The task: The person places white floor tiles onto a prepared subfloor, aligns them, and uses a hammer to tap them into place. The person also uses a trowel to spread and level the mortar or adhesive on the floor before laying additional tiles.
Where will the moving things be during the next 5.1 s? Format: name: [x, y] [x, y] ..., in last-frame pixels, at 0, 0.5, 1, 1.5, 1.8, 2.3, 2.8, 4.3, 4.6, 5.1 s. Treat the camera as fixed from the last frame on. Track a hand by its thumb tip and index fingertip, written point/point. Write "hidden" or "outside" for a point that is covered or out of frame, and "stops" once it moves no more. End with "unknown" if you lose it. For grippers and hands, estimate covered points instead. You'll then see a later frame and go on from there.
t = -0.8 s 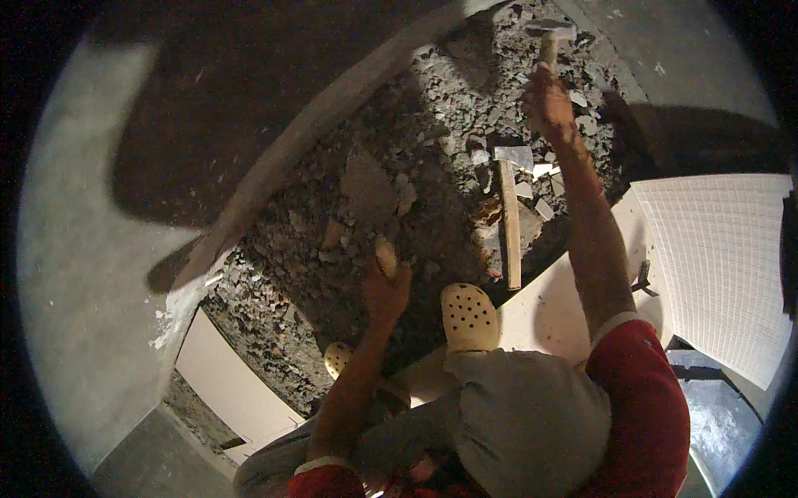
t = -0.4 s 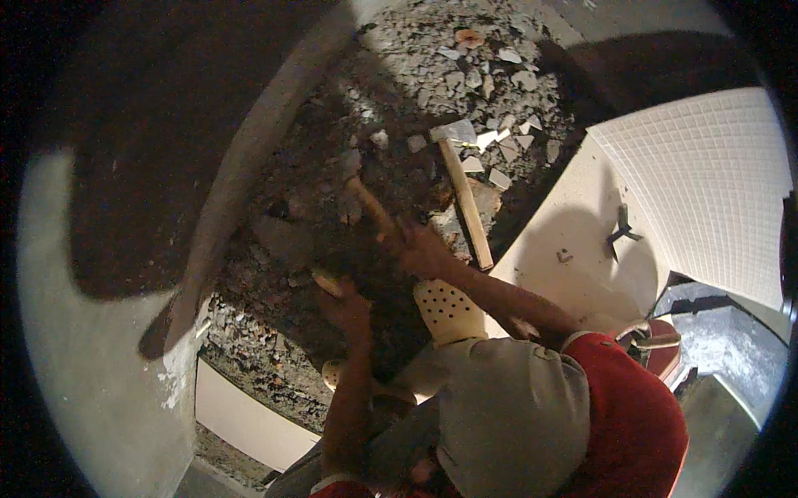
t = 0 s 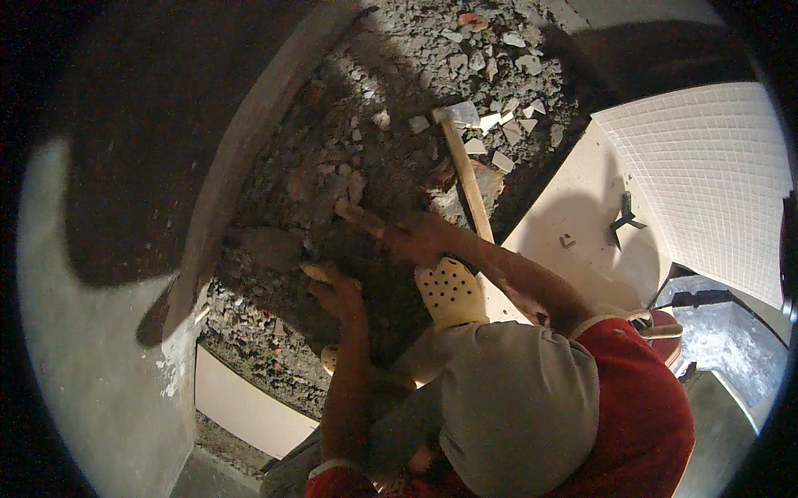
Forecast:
heavy hammer with thick dark wooden handle: [358, 217] [378, 218] [379, 219] [382, 228] [384, 231] [379, 232] [379, 233] [377, 230] [381, 229] [383, 226]
flat-bladed chipping hammer with pale wooden handle: [464, 168] [462, 148] [404, 48] [405, 32] [451, 7] outside [444, 5] [432, 61] [494, 82] [533, 106]
left hand: [331, 263]/[320, 272] [330, 258]/[299, 267] [376, 217]/[331, 213] [374, 206]/[336, 202] [375, 211]/[342, 205] [378, 213]/[340, 206] [379, 216]/[345, 207] [377, 213]/[341, 208] stops
right hand: [388, 246]/[397, 239] [464, 183]/[477, 166] [398, 84]/[410, 79] [395, 70]/[406, 64] [432, 29]/[434, 47] outside/[412, 9] [392, 22]/[391, 37] [421, 95]/[439, 88] [468, 116]/[477, 128] [516, 134]/[515, 145]

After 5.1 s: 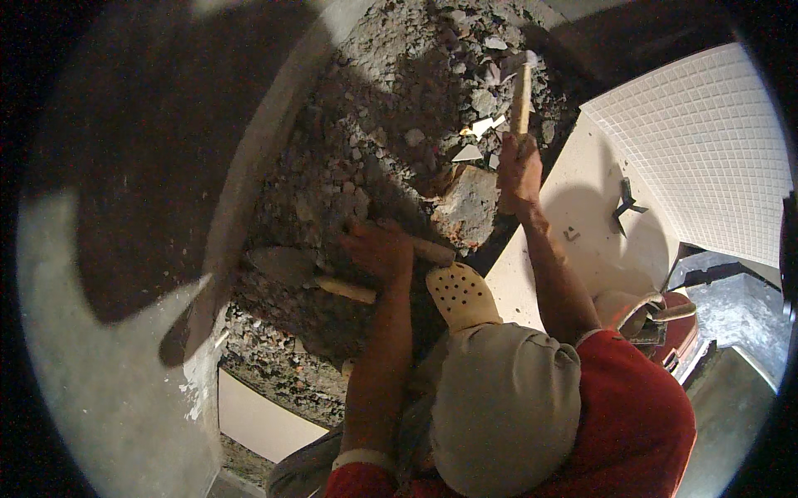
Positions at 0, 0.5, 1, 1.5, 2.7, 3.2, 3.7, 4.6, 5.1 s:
heavy hammer with thick dark wooden handle: [391, 239] [393, 238] [392, 238] [391, 234] [357, 255] [380, 200] outside [389, 82] [372, 73]
flat-bladed chipping hammer with pale wooden handle: [521, 106] [526, 137] [529, 132] [487, 117] [427, 89] [497, 104] stops
left hand: [383, 223]/[350, 222] [379, 224]/[346, 224] [378, 219]/[347, 222] [398, 225]/[353, 221] [372, 249]/[330, 246] [397, 199]/[353, 187] [337, 206]/[310, 197] [336, 268]/[310, 279] [339, 268]/[313, 280]
right hand: [508, 135]/[509, 146] [518, 169]/[517, 176] [517, 171]/[520, 173] [484, 147]/[493, 145] [439, 122]/[442, 113] [475, 166]/[488, 144] [413, 78]/[420, 71] [407, 109]/[409, 115] [384, 102]/[385, 109]

